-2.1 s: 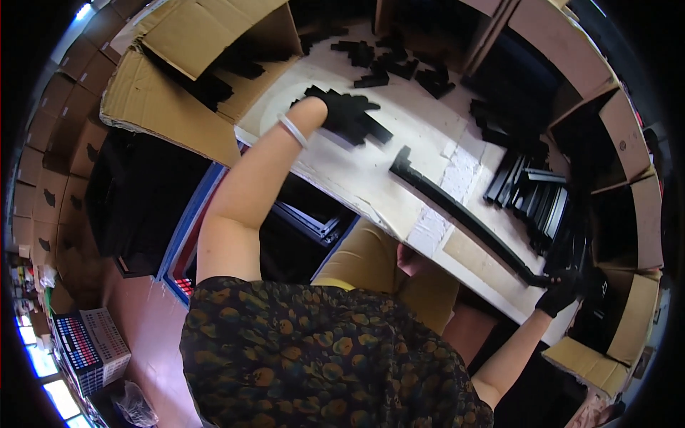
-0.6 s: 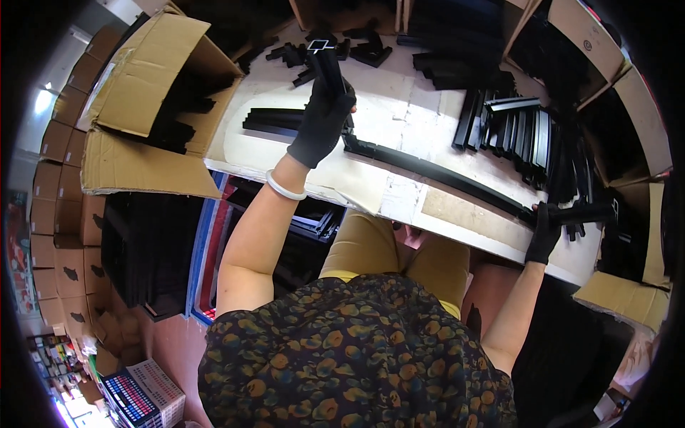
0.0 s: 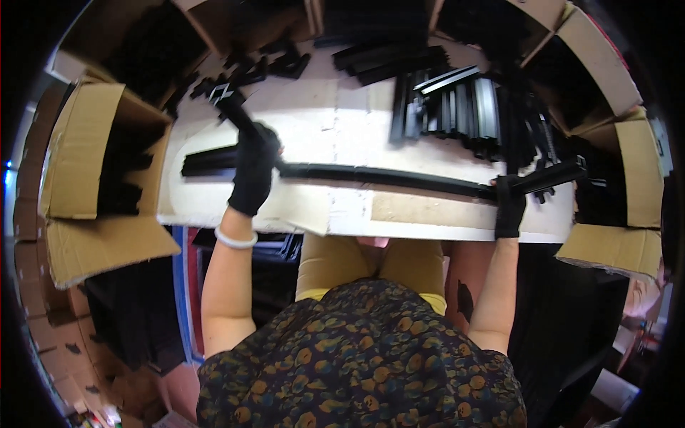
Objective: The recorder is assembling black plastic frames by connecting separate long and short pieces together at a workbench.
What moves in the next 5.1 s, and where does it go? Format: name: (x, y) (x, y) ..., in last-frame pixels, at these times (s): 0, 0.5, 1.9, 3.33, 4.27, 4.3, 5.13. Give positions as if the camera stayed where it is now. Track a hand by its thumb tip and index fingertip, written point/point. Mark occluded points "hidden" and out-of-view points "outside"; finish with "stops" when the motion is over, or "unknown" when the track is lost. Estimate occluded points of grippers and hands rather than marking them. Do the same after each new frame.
long black frame bar with corner ends: (387, 177) (400, 184) (486, 71) (501, 83) stops
black plastic side strip: (238, 116) (245, 112) outside (442, 9) stops
black plastic side strip: (548, 178) (551, 162) (586, 106) (588, 114) stops
long black plastic strip: hidden hidden hidden (341, 143) (331, 116) stops
medium black plastic strip: hidden hidden (395, 114) (395, 114) (372, 133) (367, 134) (397, 143)
black L-shaped corner connector: hidden hidden hidden hidden (536, 183) (535, 182) (522, 181)
left hand: (278, 143)/(270, 138) (280, 136)/(274, 126) (347, 126)/(344, 108) (296, 167)/(301, 164) (348, 159)/(349, 149) (345, 164)/(346, 153) (359, 161)/(365, 139)
right hand: (500, 179)/(497, 182) (503, 183)/(506, 177) (548, 116)/(564, 125) (511, 209)/(516, 200) (530, 196)/(542, 190) (529, 195)/(541, 188) (523, 197)/(531, 192)

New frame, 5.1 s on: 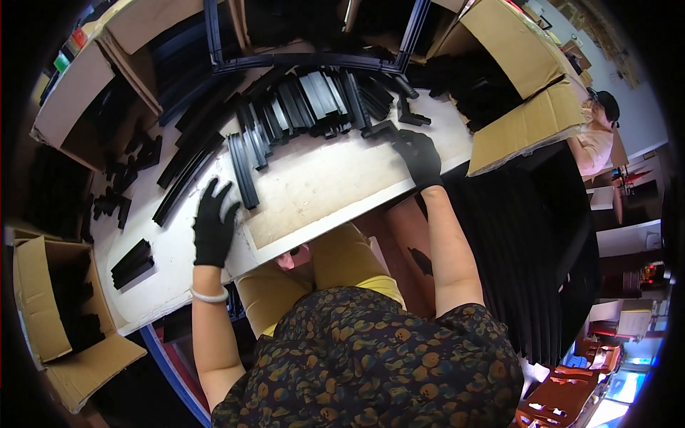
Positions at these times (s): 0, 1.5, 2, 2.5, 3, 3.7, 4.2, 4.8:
black L-shaped corner connector: hidden hidden (219, 248) (227, 248) (221, 257) (222, 249) (240, 246) (245, 250)
short black plastic piece: hidden hidden hidden hidden (438, 118) (336, 185) (339, 178) (277, 229)
left hand: (229, 204)/(223, 183) (137, 206)/(121, 188) (214, 266)/(219, 259) (215, 253)/(212, 236) (226, 266)/(194, 234) (234, 261)/(191, 225) (252, 249)/(234, 236) (266, 245)/(249, 233)
right hand: (401, 142)/(407, 133) (439, 141)/(445, 133) (423, 73)/(426, 64) (407, 93)/(411, 93) (436, 131)/(443, 116) (358, 168)/(362, 164) (348, 189)/(347, 169) (295, 227)/(287, 220)

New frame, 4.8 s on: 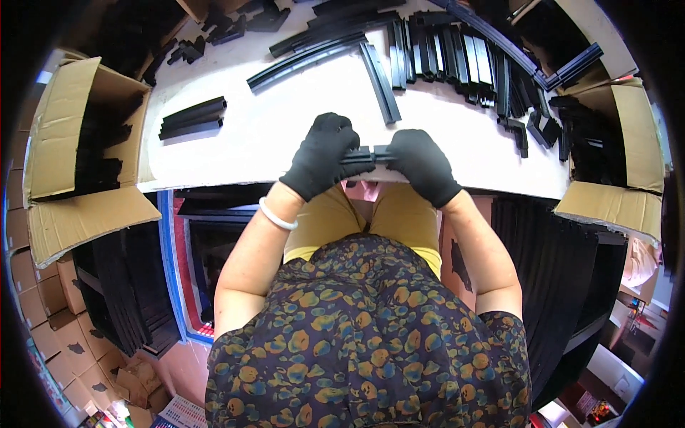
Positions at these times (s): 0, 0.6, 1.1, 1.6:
long black plastic strip: (305, 59) (305, 59) (359, 62) (484, 114)
black L-shaped corner connector: (351, 156) (309, 136) stops
short black plastic piece: (387, 154) (358, 135) stops
left hand: (362, 164)/(352, 143) (296, 110)/(286, 81) (312, 110)/(310, 95) (424, 192)/(444, 144)
right hand: (397, 162)/(395, 151) (397, 115)/(401, 108) (418, 132)/(428, 105) (489, 105)/(484, 89)

